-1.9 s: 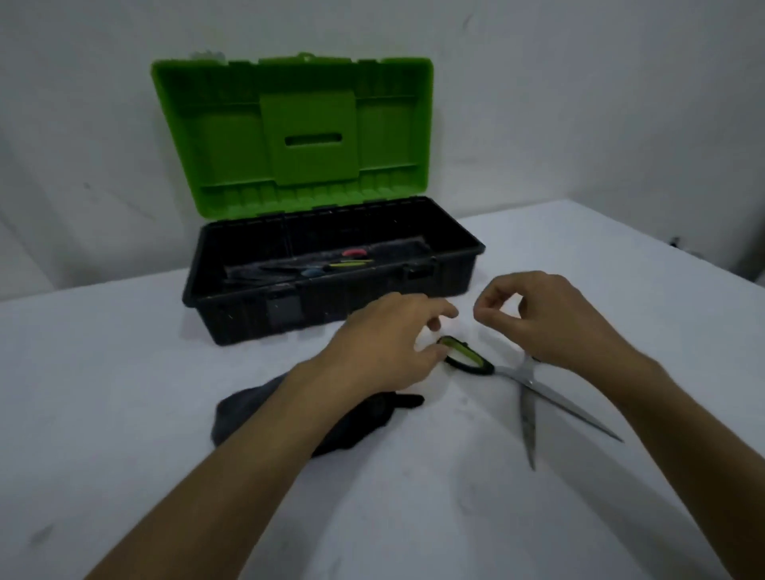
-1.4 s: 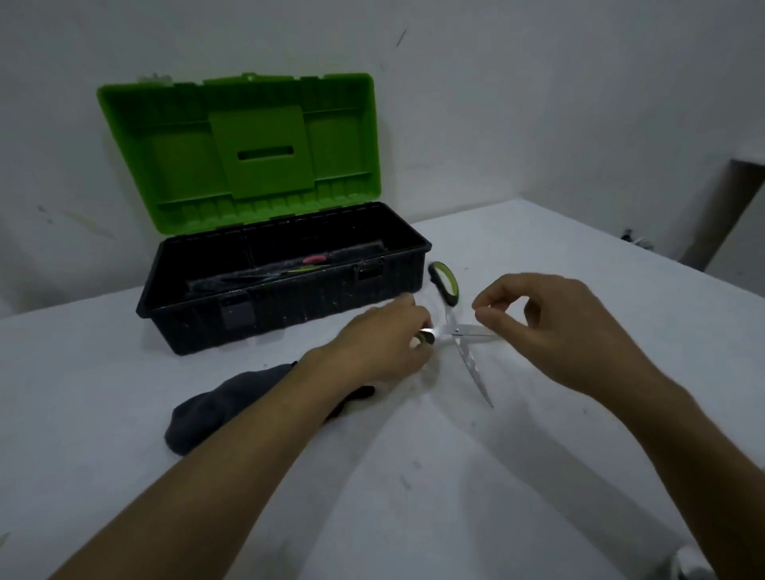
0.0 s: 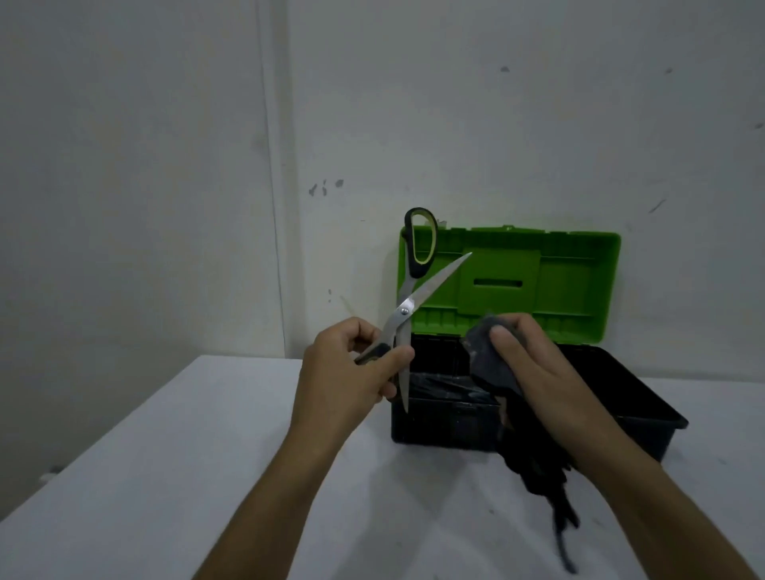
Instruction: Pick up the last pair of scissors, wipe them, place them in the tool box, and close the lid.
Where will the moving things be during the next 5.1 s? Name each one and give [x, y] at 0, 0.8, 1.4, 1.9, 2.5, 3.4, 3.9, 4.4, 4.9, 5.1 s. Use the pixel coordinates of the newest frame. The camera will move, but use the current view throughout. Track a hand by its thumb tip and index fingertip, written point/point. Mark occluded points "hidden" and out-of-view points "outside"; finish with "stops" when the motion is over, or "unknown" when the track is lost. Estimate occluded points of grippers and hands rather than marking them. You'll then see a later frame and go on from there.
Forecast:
scissors with black and green handles: [405, 311] [404, 324] [402, 329] [386, 323] [399, 335] [374, 333] [390, 347] [418, 354] [416, 358] [415, 361]
dark gray cloth: [516, 413] [529, 438] [472, 385] [495, 424] [460, 435] [487, 426] [499, 420] [528, 381] [536, 397] [507, 453]
left hand: [412, 346]/[389, 353] [410, 359]/[412, 334] [402, 354]/[411, 344] [382, 348]/[392, 339] [404, 378]/[418, 375] [375, 357]/[383, 355] [387, 370]/[396, 364] [418, 379]/[430, 376] [417, 383]/[426, 372] [421, 386]/[429, 374]
right hand: [491, 328]/[474, 336] [457, 377]/[460, 377] [469, 355]/[454, 326] [481, 363]/[451, 342] [453, 383]/[417, 362] [479, 377]/[439, 358] [478, 357]/[454, 330] [529, 334]/[518, 304] [530, 333]/[513, 317] [466, 370]/[444, 357]

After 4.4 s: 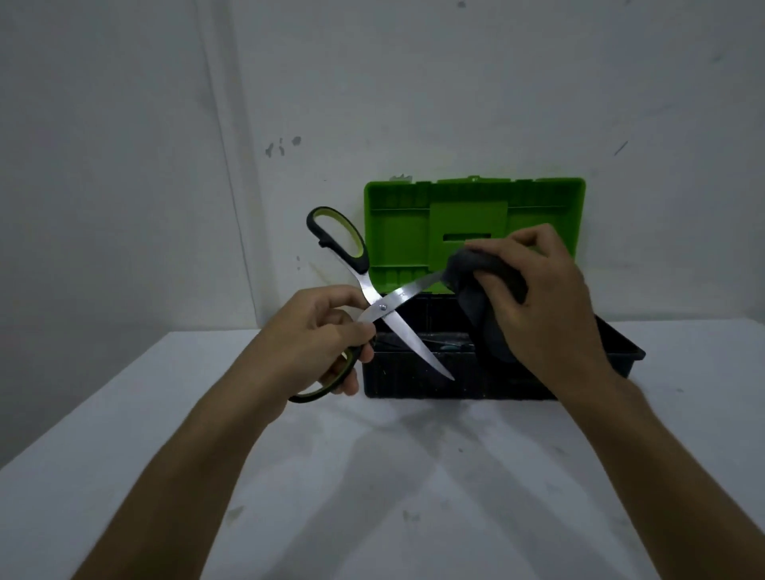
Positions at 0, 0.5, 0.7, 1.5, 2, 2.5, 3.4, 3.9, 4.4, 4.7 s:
scissors with black and green handles: [382, 307] [380, 310] [379, 314] [380, 307] [391, 312] [393, 311] [394, 330] [384, 316] [380, 333] [386, 339]
dark gray cloth: [484, 317] [491, 332] [460, 383] [461, 362] [475, 361] [472, 368] [468, 365] [421, 338] [481, 332] [439, 333]
left hand: [373, 322]/[385, 318] [372, 326]/[381, 314] [376, 328]/[383, 316] [374, 323]/[383, 315] [387, 327]/[395, 313] [383, 329]/[399, 325] [388, 336]/[374, 359] [393, 317]/[365, 343] [386, 338]/[351, 363] [393, 341]/[358, 364]
right hand: [484, 271]/[472, 243] [485, 270]/[468, 255] [421, 309]/[397, 297] [439, 291]/[415, 287] [451, 290]/[421, 289] [446, 290]/[418, 280] [444, 295]/[418, 276] [415, 313]/[391, 273] [489, 268]/[467, 242] [445, 285]/[432, 263]

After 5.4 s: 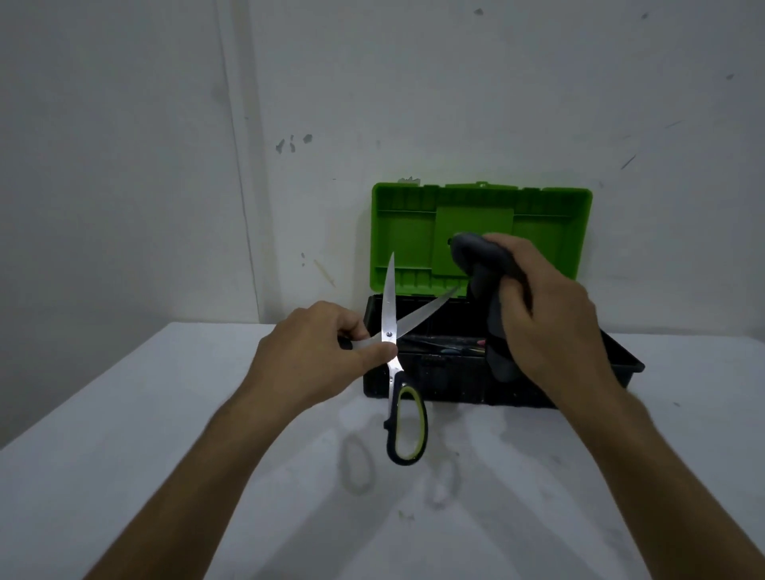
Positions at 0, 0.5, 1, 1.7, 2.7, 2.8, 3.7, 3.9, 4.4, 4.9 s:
scissors with black and green handles: [390, 334] [395, 331] [412, 365] [419, 348] [416, 349] [430, 349] [422, 351] [439, 356] [438, 351] [420, 356]
dark gray cloth: [490, 305] [469, 308] [435, 329] [447, 323] [443, 319] [468, 303] [445, 328] [503, 293] [518, 296] [463, 306]
left hand: [397, 339]/[360, 358] [403, 333]/[367, 356] [410, 323]/[391, 356] [441, 410]/[387, 326] [434, 406]/[383, 321] [441, 413]/[391, 329] [443, 413]/[413, 344] [458, 416]/[425, 348] [448, 418]/[422, 390] [432, 417]/[404, 386]
right hand: [505, 275]/[483, 233] [482, 288]/[472, 244] [413, 319]/[433, 321] [433, 311]/[453, 309] [451, 297]/[427, 276] [480, 279]/[464, 259] [433, 307]/[428, 291] [509, 270]/[503, 251] [520, 267]/[519, 249] [465, 286]/[467, 273]

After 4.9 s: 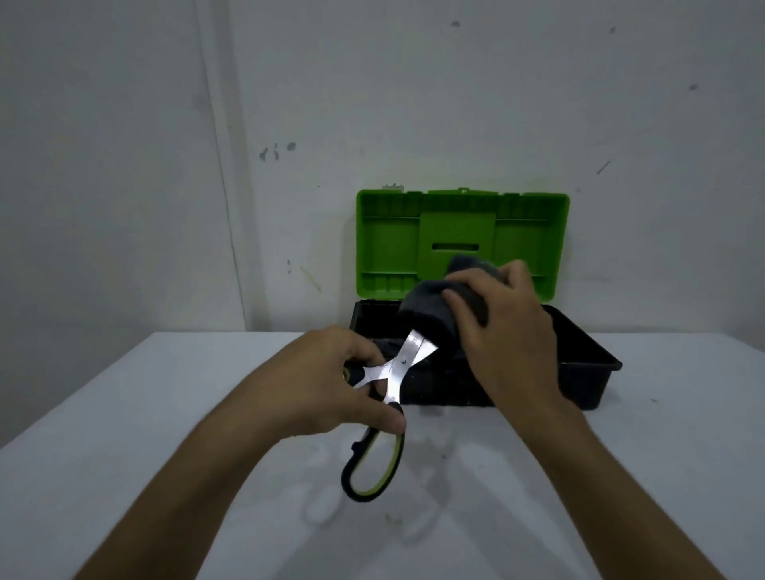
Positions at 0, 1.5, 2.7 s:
scissors with black and green handles: [403, 361] [416, 276] [450, 320]
dark gray cloth: [445, 311] [350, 481] hidden
left hand: [415, 421]/[387, 391] [369, 291]/[381, 310] [448, 204]/[440, 187]
right hand: [446, 292]/[448, 279] [451, 293]/[451, 285] [481, 225]/[484, 184]

